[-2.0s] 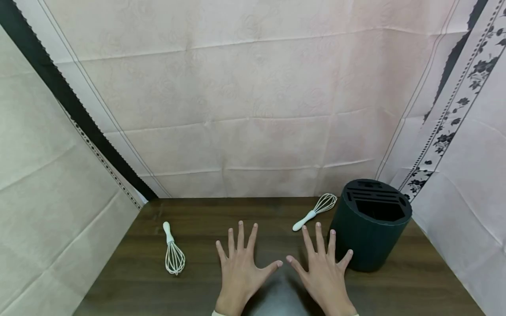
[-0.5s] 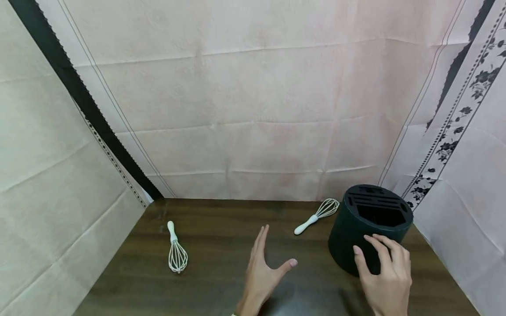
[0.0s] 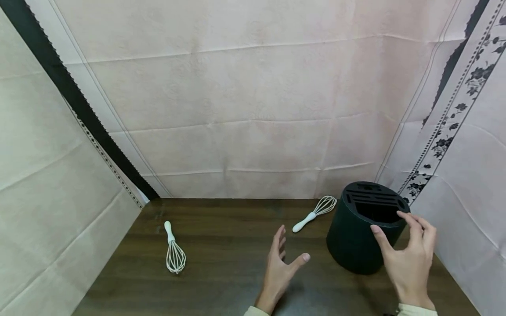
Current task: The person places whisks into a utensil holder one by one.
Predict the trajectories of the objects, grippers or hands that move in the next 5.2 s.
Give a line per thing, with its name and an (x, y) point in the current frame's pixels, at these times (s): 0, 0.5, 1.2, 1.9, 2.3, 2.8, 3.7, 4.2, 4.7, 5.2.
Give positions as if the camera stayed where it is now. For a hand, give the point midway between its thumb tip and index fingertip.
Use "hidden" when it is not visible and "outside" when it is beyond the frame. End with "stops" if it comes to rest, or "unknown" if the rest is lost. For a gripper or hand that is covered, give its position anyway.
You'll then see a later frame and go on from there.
dark green utensil holder: (368, 227) (367, 227) (365, 228) (350, 231) (341, 233) (331, 234) (316, 234) (308, 234) (299, 233) (287, 231)
left hand: (294, 237) (310, 236) (335, 235) (327, 233) (318, 235) (308, 237) (293, 236) (290, 222) (284, 212) (273, 210)
right hand: (385, 219) (394, 206) (386, 207) (368, 211) (357, 212) (348, 213) (331, 214) (324, 213) (312, 212) (299, 210)

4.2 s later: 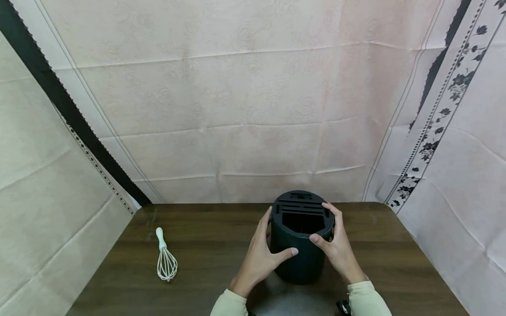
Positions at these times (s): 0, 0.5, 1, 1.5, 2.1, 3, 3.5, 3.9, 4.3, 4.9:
dark green utensil holder: (300, 237) (291, 236) (279, 235) (268, 232) (260, 232) stops
white whisk: (303, 219) (303, 219) (303, 219) (303, 219) (303, 219) (304, 217) (304, 216) (308, 220) (311, 229) (311, 237)
left hand: (282, 225) (276, 215) (265, 214) (253, 213) (246, 212) stops
right hand: (316, 216) (304, 215) (291, 213) (277, 211) (279, 203) (303, 216) (306, 214) (308, 217) (309, 229) (308, 238)

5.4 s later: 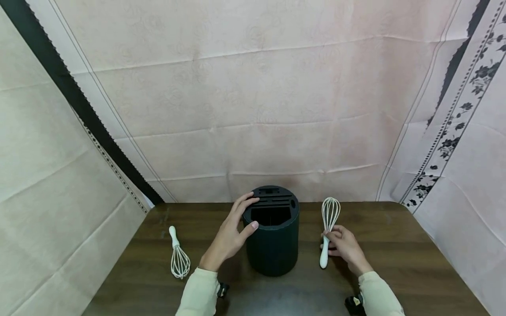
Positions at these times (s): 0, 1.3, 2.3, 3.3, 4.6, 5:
white whisk: (327, 233) (326, 207) (316, 190) (305, 175) (288, 190) (288, 193)
right hand: (324, 231) (327, 199) (314, 188) (302, 174) (289, 182) (288, 181)

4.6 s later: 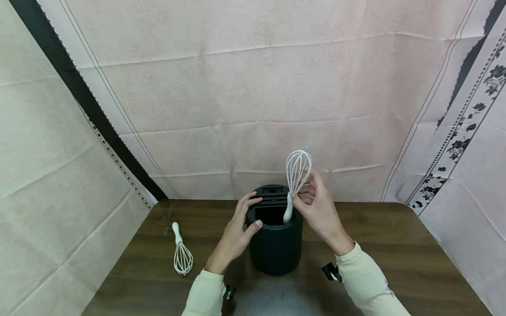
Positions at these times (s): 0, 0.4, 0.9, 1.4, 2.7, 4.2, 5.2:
white whisk: (293, 190) (293, 193) (290, 200) (287, 211) (285, 217) stops
right hand: (294, 182) (293, 181) (288, 183) (283, 188) (280, 202) (281, 211) (281, 212)

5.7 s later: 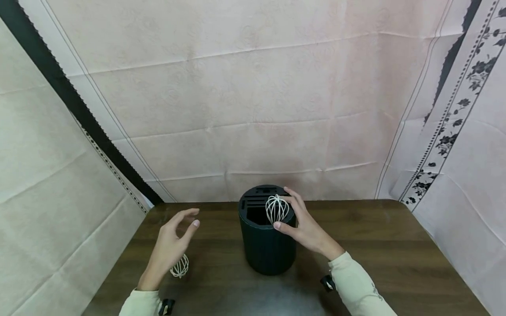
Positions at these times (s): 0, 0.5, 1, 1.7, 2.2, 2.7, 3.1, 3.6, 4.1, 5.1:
white whisk: (179, 262) (179, 262) (173, 251) (175, 251) (184, 255) (183, 256) (182, 256) (188, 253) (191, 243) (199, 223)
left hand: (198, 215) (178, 233) (170, 256) (185, 254) (189, 250) (184, 251) (186, 255) (193, 250) (196, 241) (206, 221)

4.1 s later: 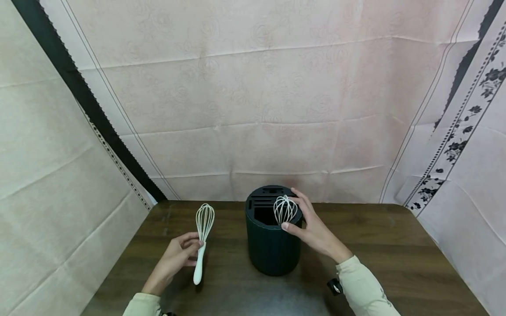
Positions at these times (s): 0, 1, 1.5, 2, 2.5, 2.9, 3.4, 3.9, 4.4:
white whisk: (202, 241) (214, 221) (220, 205) (224, 193) (229, 183) (233, 175) (240, 170) (246, 172) (255, 174)
left hand: (201, 239) (212, 220) (218, 206) (224, 194) (229, 186) (233, 178) (240, 174) (248, 174) (256, 176)

